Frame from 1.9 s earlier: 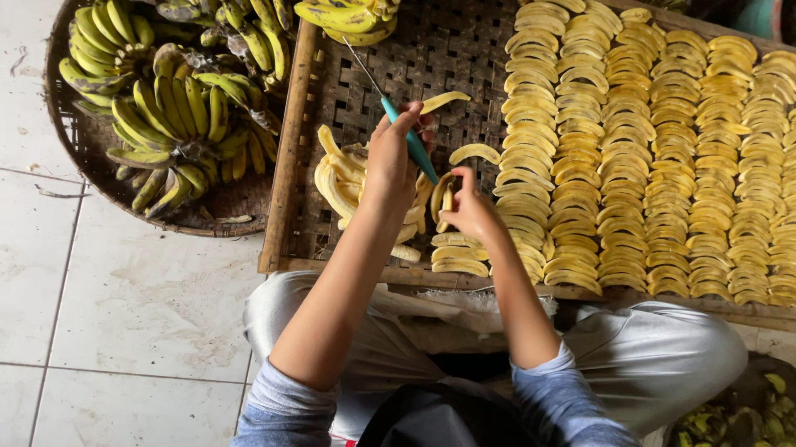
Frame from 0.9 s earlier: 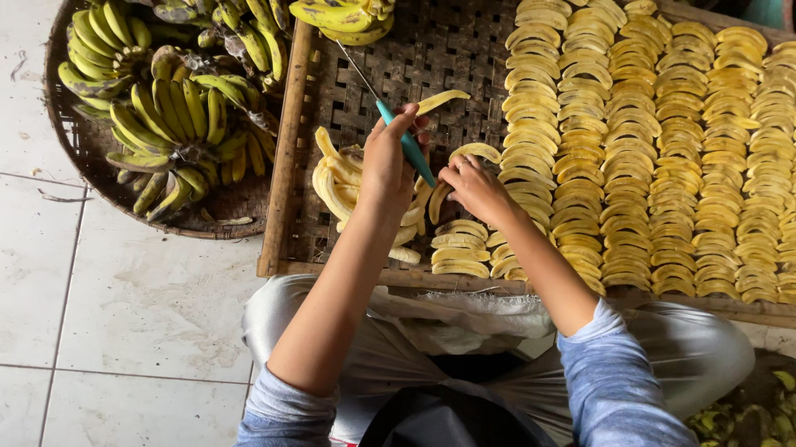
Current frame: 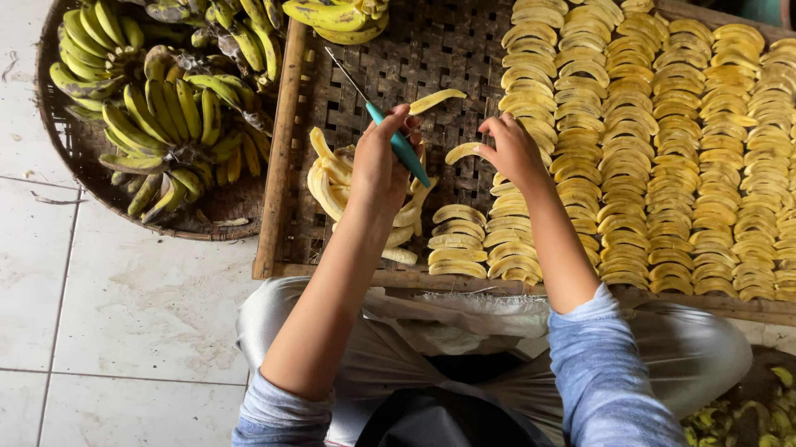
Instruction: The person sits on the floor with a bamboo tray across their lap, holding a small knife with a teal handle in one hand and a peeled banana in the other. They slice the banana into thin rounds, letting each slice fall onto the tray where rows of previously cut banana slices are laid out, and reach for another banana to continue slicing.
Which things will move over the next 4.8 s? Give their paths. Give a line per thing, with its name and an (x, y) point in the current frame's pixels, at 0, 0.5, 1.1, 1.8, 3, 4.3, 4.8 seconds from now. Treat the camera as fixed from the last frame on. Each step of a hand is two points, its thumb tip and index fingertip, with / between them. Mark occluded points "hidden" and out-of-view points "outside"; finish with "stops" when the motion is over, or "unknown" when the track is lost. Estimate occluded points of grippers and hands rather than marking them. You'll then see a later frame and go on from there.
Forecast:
long tapered banana slice: (437, 98) (437, 98) (437, 98) (437, 98) (437, 98) (432, 119) (430, 124)
curved banana slice: (468, 150) (466, 188) (467, 191) stops
curved banana slice: hidden hidden (431, 190) (472, 170) hidden (473, 179) (473, 179)
right hand: (470, 151)/(480, 137) (467, 193)/(467, 184) (434, 205)/(431, 195) (470, 171)/(459, 169) (414, 159)/(432, 153) (430, 125)/(430, 110) (452, 167)/(452, 163)

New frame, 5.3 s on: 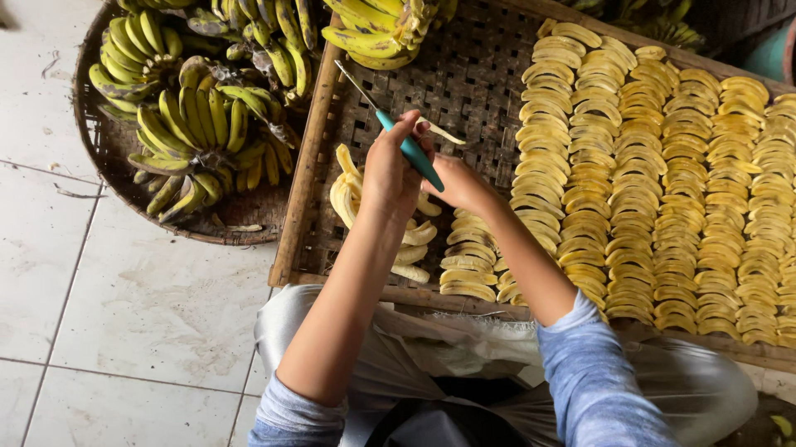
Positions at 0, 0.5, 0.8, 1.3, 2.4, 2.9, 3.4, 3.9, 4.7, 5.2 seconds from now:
curved banana slice: hidden (431, 187) (454, 177) (484, 185) (485, 189) (485, 189) hidden hidden hidden hidden
curved banana slice: hidden hidden hidden hidden (464, 160) (486, 177) (488, 179) hidden hidden hidden
curved banana slice: hidden hidden hidden hidden hidden hidden hidden (439, 194) (492, 174) (492, 174)
left hand: (406, 117)/(415, 112) (407, 116)/(413, 112) (408, 116)/(414, 111) (408, 119)/(415, 116) (420, 122)/(427, 122) (417, 124)/(424, 125) (398, 119)/(406, 114) (405, 125)/(412, 119) stops
right hand: (420, 182)/(427, 174) (431, 200)/(427, 173) (446, 173)/(437, 167) (478, 179)/(470, 176) (468, 150)/(464, 139) (497, 176)/(488, 167) (407, 182)/(408, 175) (425, 166)/(423, 165) (485, 150)/(481, 140) (418, 187)/(420, 178)

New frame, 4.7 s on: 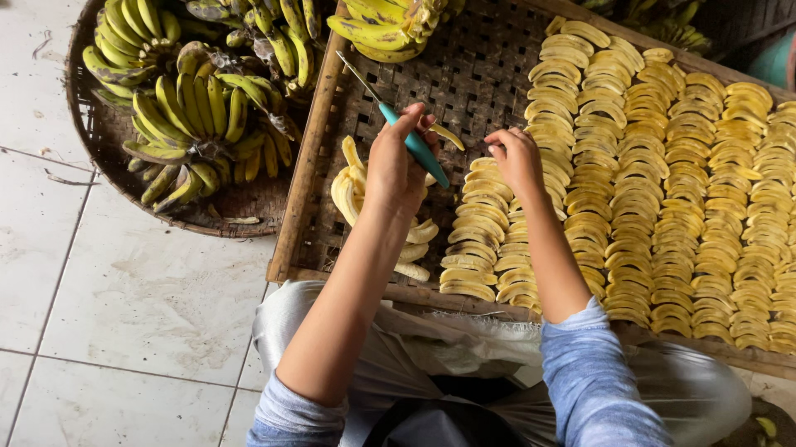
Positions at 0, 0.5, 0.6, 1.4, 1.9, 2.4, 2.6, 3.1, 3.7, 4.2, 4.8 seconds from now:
curved banana slice: hidden hidden hidden hidden hidden hidden hidden hidden hidden (442, 197) (489, 137)
right hand: (487, 141)/(484, 130) (417, 177)/(420, 168) (419, 172)/(415, 166) (427, 157)/(417, 113) (416, 134)/(412, 129) (489, 141)/(483, 135) (481, 143)/(477, 139) (479, 142)/(478, 136) (402, 231)/(409, 199) (438, 189)/(432, 175) (476, 127)/(471, 121)

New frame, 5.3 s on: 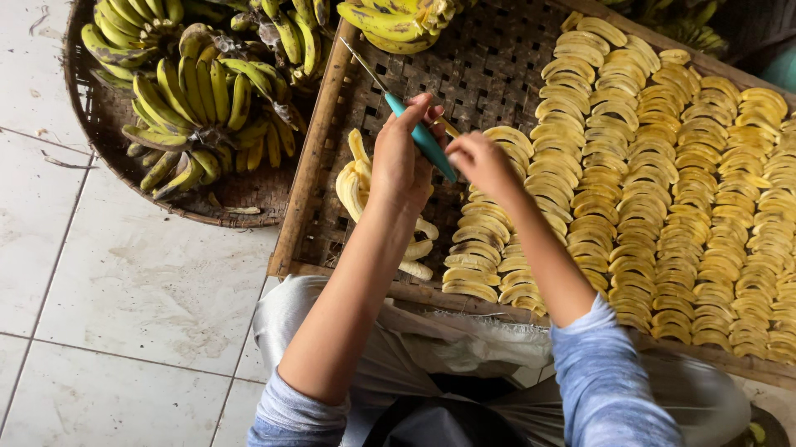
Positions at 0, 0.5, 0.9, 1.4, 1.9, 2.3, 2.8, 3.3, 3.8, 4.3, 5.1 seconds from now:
curved banana slice: hidden (442, 184) (499, 112) (500, 118) (502, 118) (502, 118) (502, 118) (502, 118) hidden hidden hidden
curved banana slice: hidden hidden hidden hidden hidden (467, 130) (508, 100) stops
right hand: (449, 156)/(445, 150) (447, 191)/(444, 179) (507, 105)/(508, 95) (510, 107)/(502, 94) (408, 215)/(414, 187) (474, 124)/(466, 126) (496, 94)/(494, 84) (482, 94)/(477, 85) (498, 88)/(498, 60) (403, 208)/(415, 193) (488, 78)/(479, 70)

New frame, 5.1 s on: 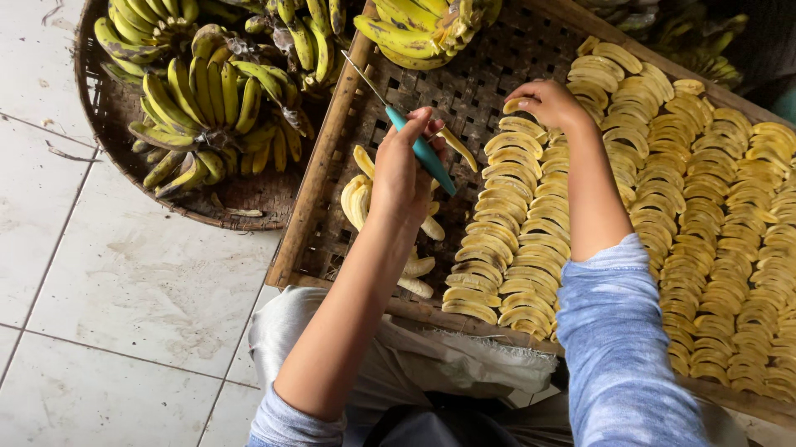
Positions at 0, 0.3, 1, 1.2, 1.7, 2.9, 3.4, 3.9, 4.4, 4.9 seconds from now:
small knife with teal handle: (398, 122) (397, 121) (389, 117) (385, 115) (387, 117) (383, 111) (381, 108) (378, 105) (349, 92) (352, 93)
curved banana slice: hidden hidden (430, 184) (449, 173) (523, 96) (518, 93) (518, 93) hidden hidden hidden
curved banana slice: hidden hidden hidden hidden hidden hidden hidden hidden (419, 163) (528, 61)
left hand: (419, 115)/(427, 112) (420, 115)/(427, 113) (412, 109)/(419, 106) (408, 108)/(415, 104) (408, 109)/(414, 107) (404, 105)/(411, 101) (403, 100)/(410, 98) (399, 95)/(406, 93) (371, 78)/(377, 76) (372, 83)/(380, 78)
right hand: (501, 99)/(492, 90) (503, 99)/(501, 89) (413, 214)/(421, 197) (442, 180)/(444, 173) (531, 85)/(534, 77) (430, 182)/(432, 149) (511, 65)/(510, 56) (483, 112)/(479, 100) (424, 167)/(421, 152) (513, 48)/(510, 42)

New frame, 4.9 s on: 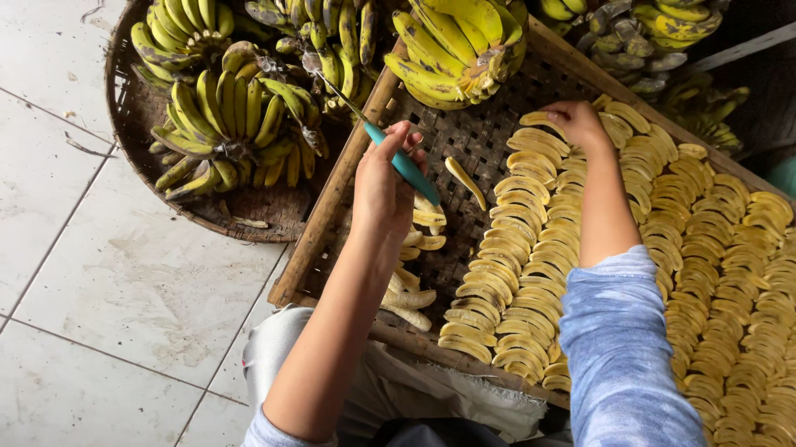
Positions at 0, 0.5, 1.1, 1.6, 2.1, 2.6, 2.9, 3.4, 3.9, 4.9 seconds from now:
small knife with teal handle: (377, 135) (380, 138) (380, 139) (382, 139) (382, 140) (386, 140) (387, 136) (389, 137) (383, 135) (403, 155)
curved banana slice: hidden hidden (427, 216) (549, 108) (553, 110) (550, 112) (550, 112) (550, 112) (550, 112) hidden
curved banana slice: hidden hidden hidden (434, 213) (434, 213) (430, 209) (427, 209) (437, 204) (447, 200) (447, 200)
left hand: (398, 130)/(405, 124) (401, 132)/(407, 127) (402, 132)/(408, 128) (402, 133)/(409, 130) (405, 134)/(408, 134) (408, 133)/(413, 130) (407, 131)/(412, 129) (411, 132)/(417, 128) (405, 128)/(413, 123) (423, 149)/(426, 147)
right hand: (531, 105)/(529, 98) (457, 166)/(456, 162) (414, 191)/(420, 179) (568, 91)/(570, 83) (568, 109)/(571, 101) (422, 215)/(431, 198) (422, 212)/(432, 197) (430, 202)/(439, 174) (379, 262)/(386, 239) (545, 75)/(542, 67)

